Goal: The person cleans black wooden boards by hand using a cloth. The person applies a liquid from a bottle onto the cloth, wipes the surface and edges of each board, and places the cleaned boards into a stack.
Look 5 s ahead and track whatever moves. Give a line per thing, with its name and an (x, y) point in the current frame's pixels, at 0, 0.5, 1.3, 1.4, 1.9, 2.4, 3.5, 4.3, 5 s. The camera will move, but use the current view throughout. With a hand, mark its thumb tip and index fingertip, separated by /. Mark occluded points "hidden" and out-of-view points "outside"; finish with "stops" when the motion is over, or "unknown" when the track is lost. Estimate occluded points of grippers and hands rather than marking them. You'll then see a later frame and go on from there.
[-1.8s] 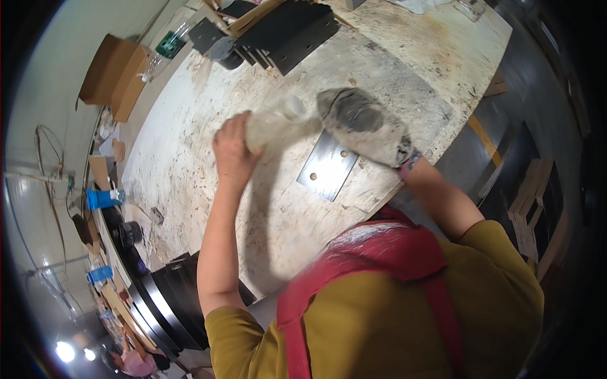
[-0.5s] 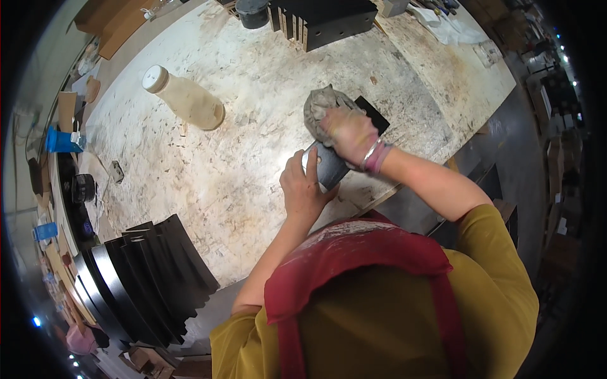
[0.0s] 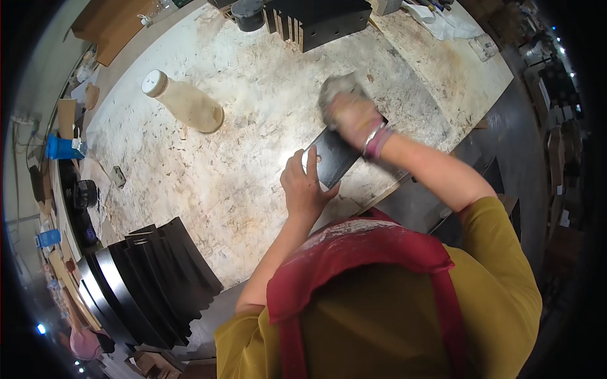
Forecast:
gray cloth: (340, 98) (349, 87) (349, 96) (323, 125) (357, 115) (347, 124) (370, 117) (352, 107) (363, 109)
black wooden board: (342, 144) (345, 142) (345, 145) (353, 130) (344, 146) (346, 146) (368, 138) (340, 159) (337, 161)
left hand: (333, 185)/(313, 148) (331, 184)/(309, 148) (333, 184)/(312, 148) (332, 184)/(310, 148) (329, 183)/(299, 146) (326, 183)/(302, 140) (344, 170)/(333, 122) (303, 171)/(335, 175) (302, 173)/(335, 175)
right hand: (341, 118)/(337, 115) (346, 103)/(343, 97) (344, 114)/(341, 111) (333, 129)/(331, 127) (342, 117)/(337, 103) (340, 126)/(341, 110) (390, 132)/(386, 128) (354, 130)/(351, 121) (363, 130)/(356, 127)

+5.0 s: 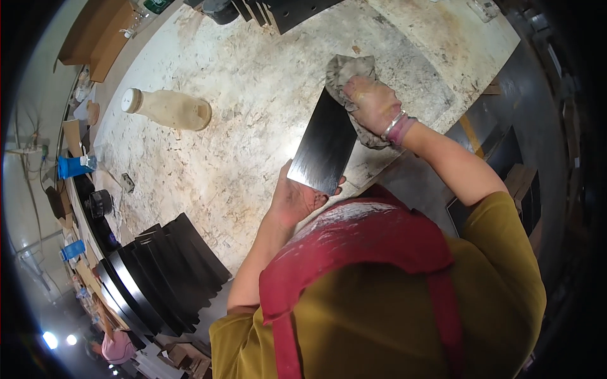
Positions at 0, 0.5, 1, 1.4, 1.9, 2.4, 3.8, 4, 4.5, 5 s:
gray cloth: (349, 83) (301, 163) (342, 128) (273, 149) (339, 79) (297, 118) (346, 88) (325, 82) (374, 53) (369, 53)
black wooden board: (325, 142) (331, 127) (305, 143) (311, 118) (304, 128) (311, 116) (317, 114) (311, 122) (279, 139) (125, 318)
left hand: (293, 157)/(329, 156) (293, 157)/(324, 155) (264, 154)/(285, 166) (298, 178)/(267, 140) (299, 172)/(263, 140) (300, 171)/(261, 139) (316, 146)/(280, 110) (320, 149)/(286, 118) (308, 157)/(268, 126) (150, 294)/(125, 294)
right hand: (352, 106)/(345, 103) (319, 168)/(310, 162) (332, 131)/(329, 110) (296, 155)/(293, 155) (332, 100)/(327, 99) (306, 144)/(304, 141) (339, 103)/(337, 83) (340, 92)/(329, 82) (374, 57)/(373, 42) (376, 46)/(369, 41)

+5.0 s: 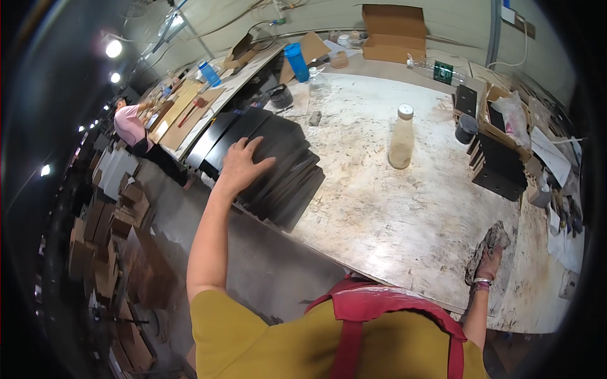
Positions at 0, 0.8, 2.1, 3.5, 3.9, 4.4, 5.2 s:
gray cloth: (490, 248) (510, 249) (480, 237) (421, 242) (442, 246) (477, 246) (494, 259)
black wooden board: (237, 137) (262, 140) stops
black wooden board: (497, 182) (497, 182) (437, 250) (445, 245) (432, 243) (434, 243) (439, 239)
left hand: (273, 161)/(261, 137) (465, 192)/(462, 173) (417, 244)/(418, 246) (403, 256)/(418, 218) (402, 254)/(418, 219) (399, 256)/(416, 218) (417, 231)/(417, 246)
right hand: (498, 248)/(498, 243) (522, 242)/(524, 237) (473, 233)/(474, 227) (424, 258)/(424, 249) (448, 261)/(450, 252) (466, 247)/(466, 244) (495, 247)/(500, 244)

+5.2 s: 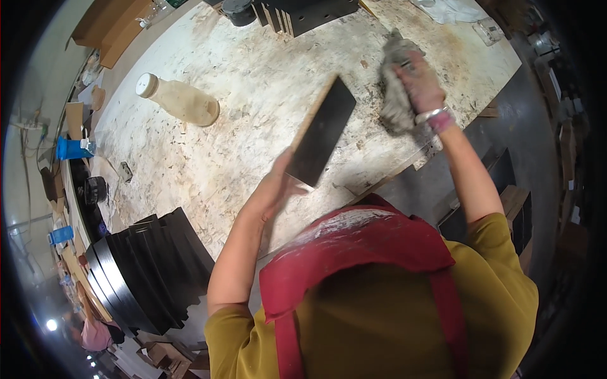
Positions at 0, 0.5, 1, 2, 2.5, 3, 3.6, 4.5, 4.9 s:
gray cloth: (398, 83) (312, 105) (360, 91) (382, 65) (383, 67) (378, 76) (364, 35) (388, 85) (351, 92)
black wooden board: (322, 131) (309, 149) (307, 139) (73, 279) (102, 304) (103, 295) stops
black wooden board: (324, 15) (324, 15) (324, 15) (324, 15) (324, 15) (324, 15) (315, 16) (319, 98) (326, 136)
left hand: (294, 152)/(311, 156) (278, 158)/(311, 153) (276, 167)/(251, 153) (111, 293)/(79, 289) (109, 306)/(93, 302) (279, 74)/(276, 65) (303, 39)/(278, 29) (292, 114)/(289, 122) (306, 154)/(304, 151)
right hand: (388, 74)/(389, 64) (318, 123)/(307, 113) (352, 93)/(348, 80) (389, 57)/(387, 51) (381, 64)/(387, 51) (375, 83)/(381, 69) (359, 15)/(359, 6) (384, 65)/(379, 53) (351, 97)/(347, 92)

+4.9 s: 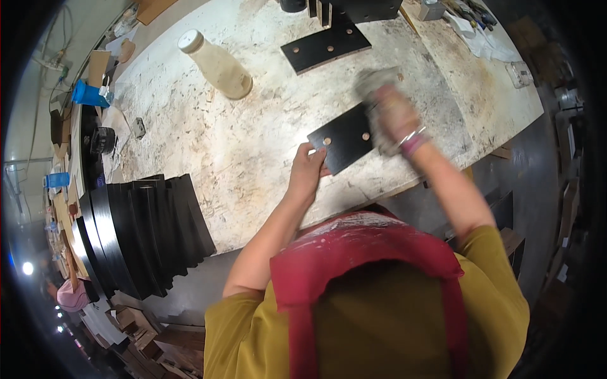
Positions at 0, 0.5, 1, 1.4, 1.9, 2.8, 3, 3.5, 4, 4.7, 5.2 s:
gray cloth: (379, 99) (393, 98) (313, 130) (362, 105) (405, 117) (337, 121) (352, 113) (408, 117) (384, 119) (403, 98) (415, 96)
black wooden board: (349, 135) (353, 135) (357, 125) (332, 135) (349, 151) (348, 146) (353, 143) (355, 144) (349, 146) (353, 147) (334, 150)
left hand: (325, 149)/(323, 146) (327, 148)/(324, 146) (313, 150)/(312, 141) (302, 146)/(298, 138) (316, 191)/(314, 147) (330, 181)/(314, 141) (335, 180)/(318, 139) (335, 183)/(320, 144) (334, 185)/(312, 142) (335, 186)/(318, 146) (341, 184)/(318, 140)
right hand: (379, 104)/(376, 99) (381, 100)/(379, 85) (330, 135)/(329, 128) (365, 117)/(365, 111) (393, 118)/(395, 105) (351, 132)/(347, 136) (354, 135)/(352, 132) (400, 131)/(400, 122) (381, 131)/(380, 114) (396, 104)/(396, 91) (415, 96)/(418, 83)

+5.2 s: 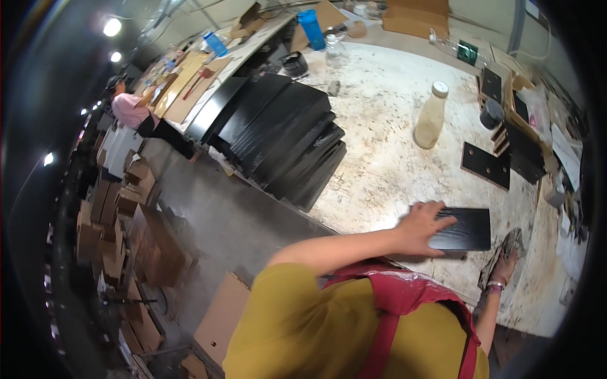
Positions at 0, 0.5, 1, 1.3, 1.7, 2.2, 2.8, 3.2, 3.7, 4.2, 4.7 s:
plastic bottle with white cap: (432, 118) (432, 118) (432, 118) (432, 118) (432, 118) (432, 118) (432, 118) (432, 118) (432, 118) (432, 118) (445, 119)
gray cloth: (503, 254) (503, 254) (506, 264) (502, 261) (500, 262) (490, 215) (474, 209) (478, 205) (469, 209) (505, 217) (485, 233)
black wooden board: (453, 229) (245, 97) (282, 103) stops
black wooden board: (486, 165) (486, 165) (486, 165) (492, 170) (478, 190) (451, 226) (454, 227) (454, 228) (458, 235) (464, 230) (453, 226)
left hand: (438, 251)/(453, 214) (252, 113)/(240, 91) (390, 129)/(396, 102) (471, 175)/(483, 147) (453, 199)/(468, 167) (429, 237)/(444, 206) (427, 239)/(445, 203) (431, 239)/(446, 205) (434, 243)/(450, 208) (431, 239)/(446, 203) (444, 141)/(437, 111)
right hand: (503, 254)/(512, 248) (514, 253)/(513, 247) (498, 263)/(510, 259) (494, 261)/(505, 258) (494, 264)/(506, 261) (490, 225)/(494, 214) (470, 223)/(473, 216) (474, 218)/(476, 212) (469, 221)/(471, 211) (500, 215)/(506, 208) (507, 233)/(498, 218)

